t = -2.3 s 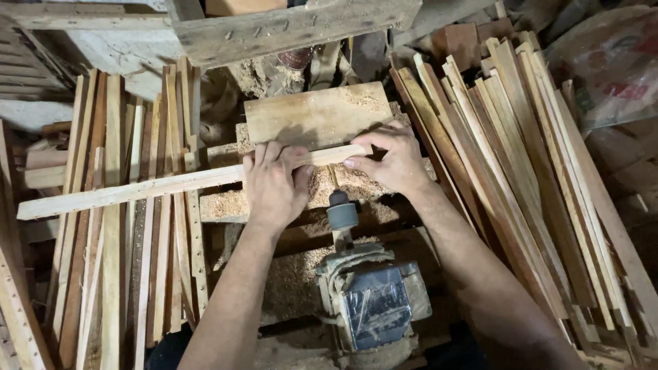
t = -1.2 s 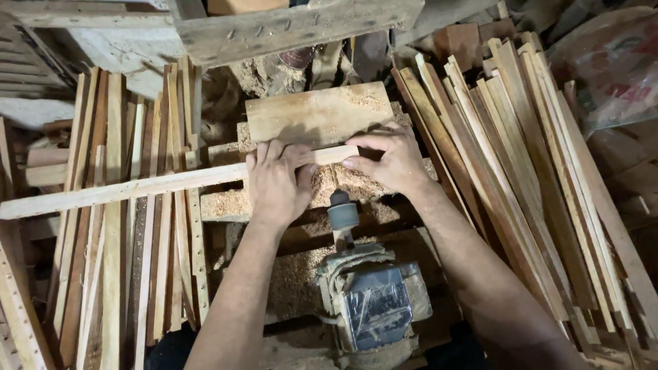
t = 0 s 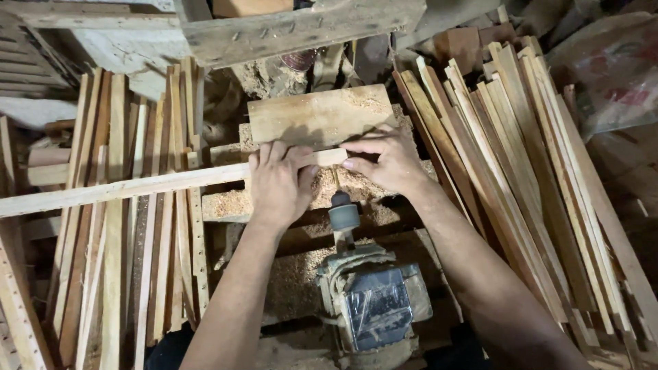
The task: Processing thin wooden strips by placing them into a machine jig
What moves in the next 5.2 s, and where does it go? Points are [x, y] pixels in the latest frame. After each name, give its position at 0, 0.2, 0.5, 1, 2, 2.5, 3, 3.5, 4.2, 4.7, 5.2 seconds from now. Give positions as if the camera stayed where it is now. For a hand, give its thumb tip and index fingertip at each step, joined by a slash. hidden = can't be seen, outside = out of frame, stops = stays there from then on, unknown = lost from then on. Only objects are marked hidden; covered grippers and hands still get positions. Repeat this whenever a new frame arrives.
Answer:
pale wide wooden strip: [173, 183] [175, 183] [175, 187] [176, 187] [193, 212] [36, 291] outside outside hidden hidden hidden
orange-brown wooden strip: hidden hidden hidden hidden hidden hidden hidden hidden hidden [503, 192] [588, 188]
left hand: [316, 172]/[309, 155] [315, 173]/[308, 157] [313, 175]/[307, 161] [313, 174]/[308, 162] [183, 223]/[178, 214] [101, 335]/[116, 315] [57, 331]/[16, 329] [77, 303]/[29, 298] [429, 200]/[410, 183] [485, 231]/[474, 198] [549, 243]/[508, 213]
right hand: [345, 165]/[344, 148] [345, 164]/[345, 149] [346, 165]/[345, 149] [348, 167]/[346, 153] [381, 140]/[384, 126] [78, 308]/[126, 287] outside [19, 287]/[27, 268] [418, 185]/[416, 170] [481, 204]/[489, 195] [550, 162]/[546, 172]

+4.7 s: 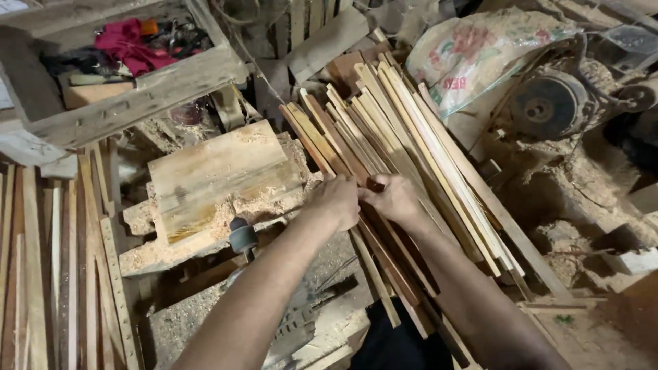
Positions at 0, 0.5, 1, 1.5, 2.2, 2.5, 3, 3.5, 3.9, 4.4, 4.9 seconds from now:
orange-brown wooden strip: [355, 180] [381, 164] [381, 164] [337, 215] [335, 214] [212, 205] stops
thin reddish-brown wooden strip: hidden hidden hidden hidden [391, 205] [324, 181] [279, 169] [285, 164] [297, 157] stops
left hand: [359, 215]/[350, 191] [386, 210]/[367, 196] [388, 233]/[362, 214] [354, 224]/[345, 221] [344, 202]/[331, 193] [239, 177]/[227, 175] [193, 207]/[185, 199] [206, 206]/[205, 200] [212, 205]/[211, 197] [217, 202]/[216, 195] [217, 202]/[213, 194]
right hand: [362, 194]/[369, 185] [374, 148]/[371, 156] [364, 152]/[368, 145] [358, 183]/[355, 179] [367, 172]/[364, 173] [300, 172]/[294, 163] [258, 183]/[252, 175] [248, 187]/[242, 179] [245, 180]/[243, 178] [243, 187]/[244, 178] [243, 192]/[245, 181]

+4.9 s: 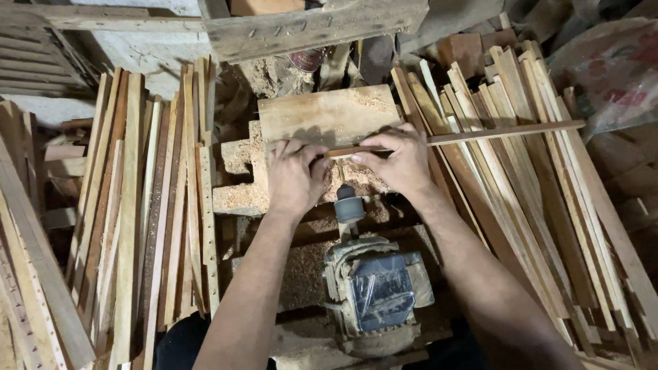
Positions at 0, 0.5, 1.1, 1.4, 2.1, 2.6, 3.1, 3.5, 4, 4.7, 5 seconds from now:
thin reddish-brown wooden strip: [436, 140] [438, 139] [438, 140] [437, 141] [426, 142] [420, 140] [415, 141] [413, 142] [405, 144] [379, 146] [371, 147]
left hand: [327, 162]/[326, 152] [327, 162]/[327, 155] [326, 165]/[327, 158] [330, 160]/[332, 147] [319, 166]/[319, 160] [315, 165]/[314, 157] [311, 167]/[311, 160] [312, 167]/[312, 160] [306, 167]/[305, 158] [282, 171]/[277, 161] [301, 167]/[297, 158]
right hand: [355, 158]/[362, 148] [360, 157]/[370, 145] [361, 160]/[371, 146] [355, 159]/[366, 145] [358, 158]/[368, 147] [358, 154]/[367, 142] [352, 158]/[362, 147] [352, 158]/[362, 150] [354, 157]/[364, 135] [372, 154]/[380, 142] [363, 156]/[372, 142]

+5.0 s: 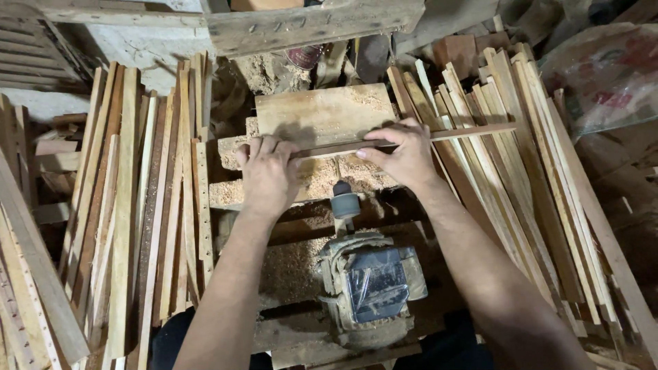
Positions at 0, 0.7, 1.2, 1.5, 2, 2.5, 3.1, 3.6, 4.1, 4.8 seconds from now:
thin reddish-brown wooden strip: [367, 145] [359, 148] [358, 151] [346, 147] [345, 150] [335, 148] [331, 152] [318, 151] [315, 155] [303, 154]
left hand: [297, 164]/[293, 155] [310, 164]/[306, 155] [309, 163]/[307, 158] [300, 161]/[302, 152] [313, 163]/[310, 155] [305, 159]/[303, 152] [315, 164]/[311, 155] [307, 160]/[305, 151] [314, 162]/[311, 154] [313, 163]/[310, 152]

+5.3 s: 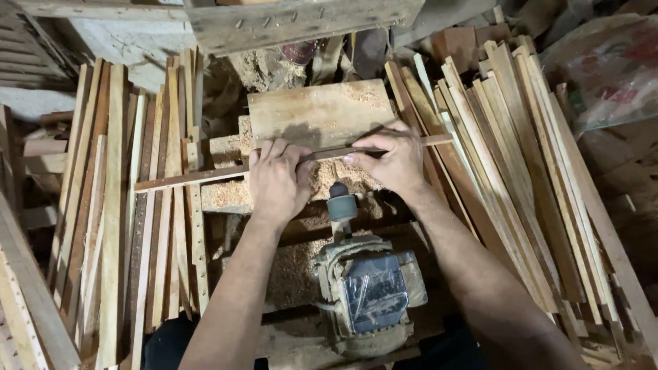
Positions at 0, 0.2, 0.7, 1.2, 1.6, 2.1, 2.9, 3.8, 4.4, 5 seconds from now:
thin reddish-brown wooden strip: [296, 160] [293, 160] [282, 162] [280, 164] [239, 166] [206, 175] [201, 180] [188, 179] [173, 181] [172, 183]
right hand: [350, 159]/[357, 148] [347, 155]/[356, 143] [349, 157]/[358, 146] [350, 157]/[356, 145] [351, 154]/[355, 139] [352, 159]/[356, 141] [350, 159]/[355, 147] [344, 161]/[344, 149] [345, 158]/[346, 145] [340, 161]/[341, 148]

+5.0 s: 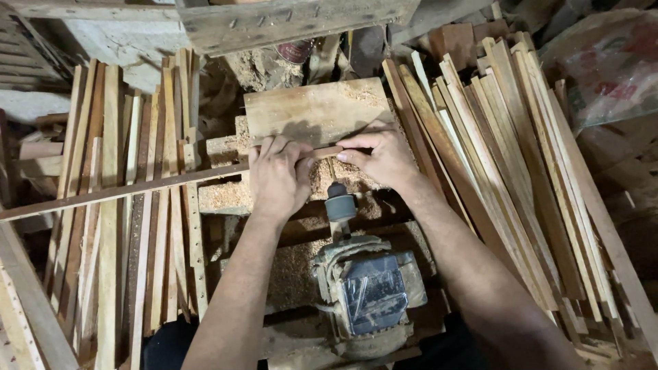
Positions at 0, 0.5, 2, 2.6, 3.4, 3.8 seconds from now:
thin reddish-brown wooden strip: [169, 183] [169, 183] [29, 268] [5, 260] hidden hidden
left hand: [310, 163]/[308, 155] [309, 165]/[309, 158] [11, 278]/[33, 263] [59, 315]/[48, 299] [305, 211]/[304, 176] [454, 211]/[444, 173]
right hand: [338, 159]/[338, 146] [340, 161]/[340, 150] [72, 301]/[73, 280] outside [311, 186]/[303, 152] [462, 180]/[468, 167]

